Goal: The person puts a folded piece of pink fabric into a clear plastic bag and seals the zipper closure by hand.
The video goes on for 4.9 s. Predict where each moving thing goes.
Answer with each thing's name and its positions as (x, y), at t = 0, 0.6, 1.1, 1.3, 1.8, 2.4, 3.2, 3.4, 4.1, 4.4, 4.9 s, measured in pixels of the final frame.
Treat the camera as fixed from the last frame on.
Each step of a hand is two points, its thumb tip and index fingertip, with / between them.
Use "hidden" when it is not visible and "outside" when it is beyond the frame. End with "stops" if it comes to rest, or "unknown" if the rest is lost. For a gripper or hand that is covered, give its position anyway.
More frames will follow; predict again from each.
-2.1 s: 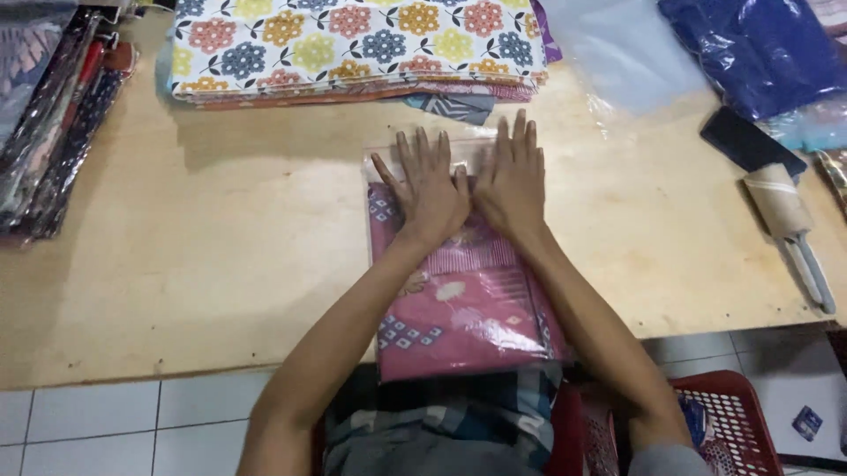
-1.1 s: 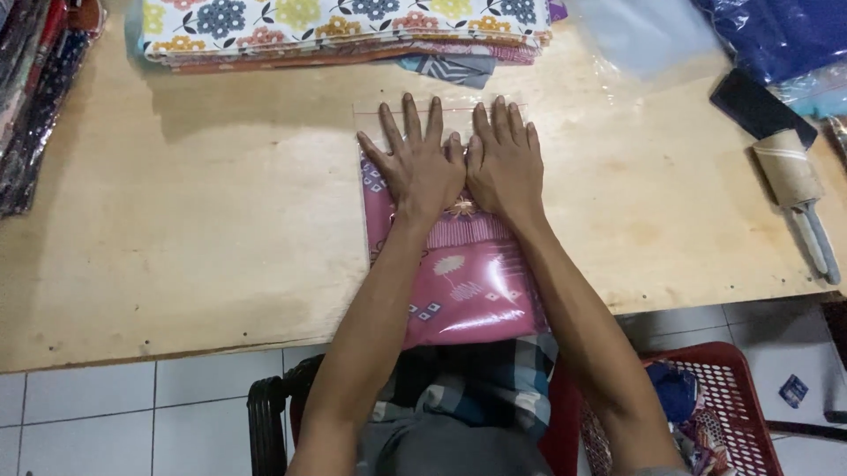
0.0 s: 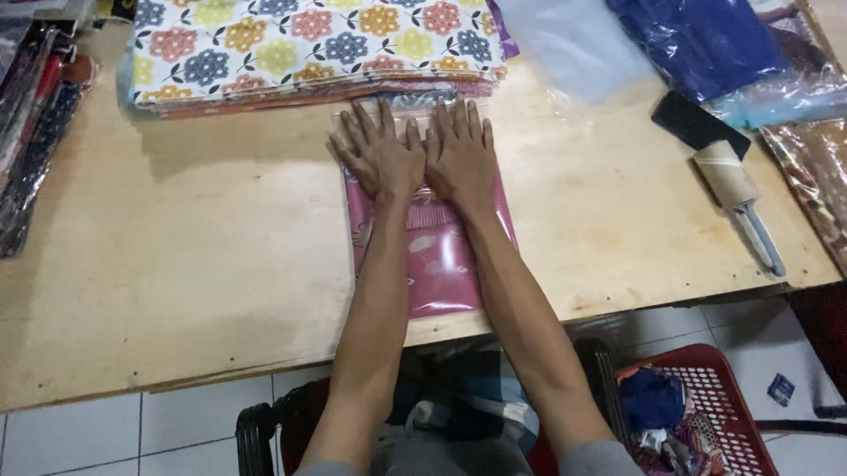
left hand: (412, 123)/(382, 101) (415, 126)/(381, 105) (415, 129)/(381, 106) (415, 130)/(381, 106) (414, 131)/(382, 107) (413, 130)/(386, 107) (390, 126)/(369, 99) (368, 121)/(351, 88) (434, 145)/(423, 111) (432, 144)/(421, 112) (434, 122)/(421, 105)
right hand: (424, 132)/(437, 104) (427, 134)/(438, 107) (427, 133)/(438, 106) (427, 134)/(438, 107) (429, 137)/(438, 110) (426, 137)/(436, 109) (460, 116)/(469, 94) (505, 103)/(502, 77) (436, 141)/(446, 114) (437, 143)/(444, 117) (471, 127)/(476, 93)

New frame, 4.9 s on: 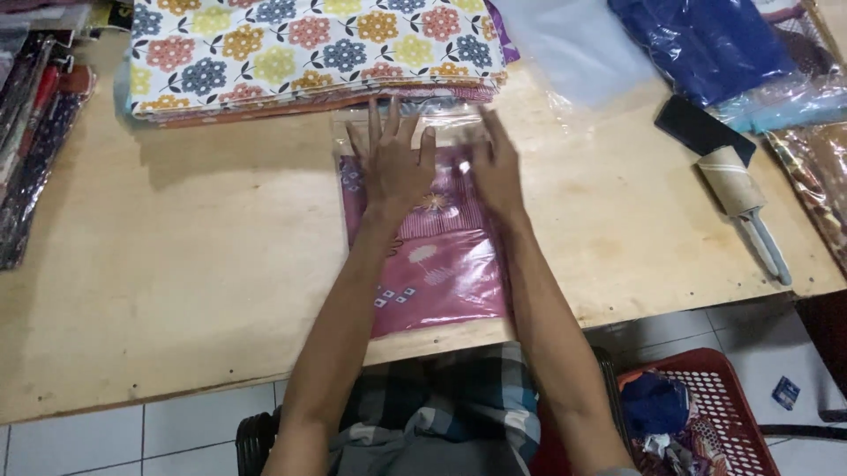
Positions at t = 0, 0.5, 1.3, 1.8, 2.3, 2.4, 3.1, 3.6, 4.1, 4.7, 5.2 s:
pink patterned fabric in a clear zip bag: (423, 221) (424, 223) (426, 221) (425, 228) (423, 226) (423, 227) (431, 224) (428, 223) (426, 228) (405, 275) (403, 285)
left hand: (433, 133)/(420, 116) (433, 282)/(414, 227) (428, 277)/(412, 231) (420, 194)/(400, 156) (418, 194)/(398, 155) (417, 193)/(397, 154) (360, 122)/(350, 117) (351, 115)/(349, 122) (368, 125)/(367, 115) (337, 177)/(350, 169) (384, 178)/(384, 173)
right hand: (470, 138)/(475, 104) (445, 267)/(466, 223) (445, 268)/(464, 227) (435, 173)/(456, 140) (434, 180)/(453, 143) (433, 180)/(453, 143) (474, 115)/(484, 115) (480, 110)/(483, 121) (477, 120)/(481, 129) (454, 165)/(456, 160) (434, 167)/(432, 160)

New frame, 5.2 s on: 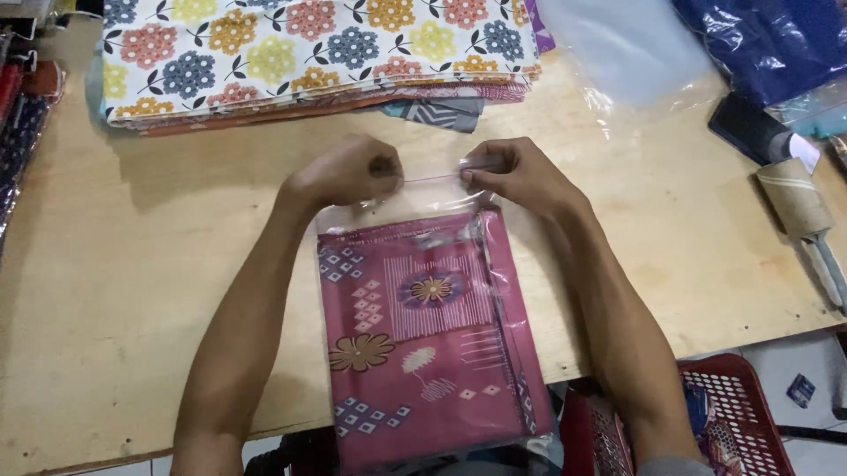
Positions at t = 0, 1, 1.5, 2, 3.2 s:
pink patterned fabric in a clear zip bag: (423, 311) (426, 310) (416, 270) (405, 247) (292, 280)
left hand: (401, 188)/(400, 182) (440, 178)/(433, 172) (414, 115)/(394, 122) (315, 76)/(287, 66) (207, 307)/(226, 268)
right hand: (460, 180)/(457, 172) (459, 174)/(451, 170) (448, 179)/(448, 161) (439, 172)/(437, 174) (368, 217)/(366, 176)

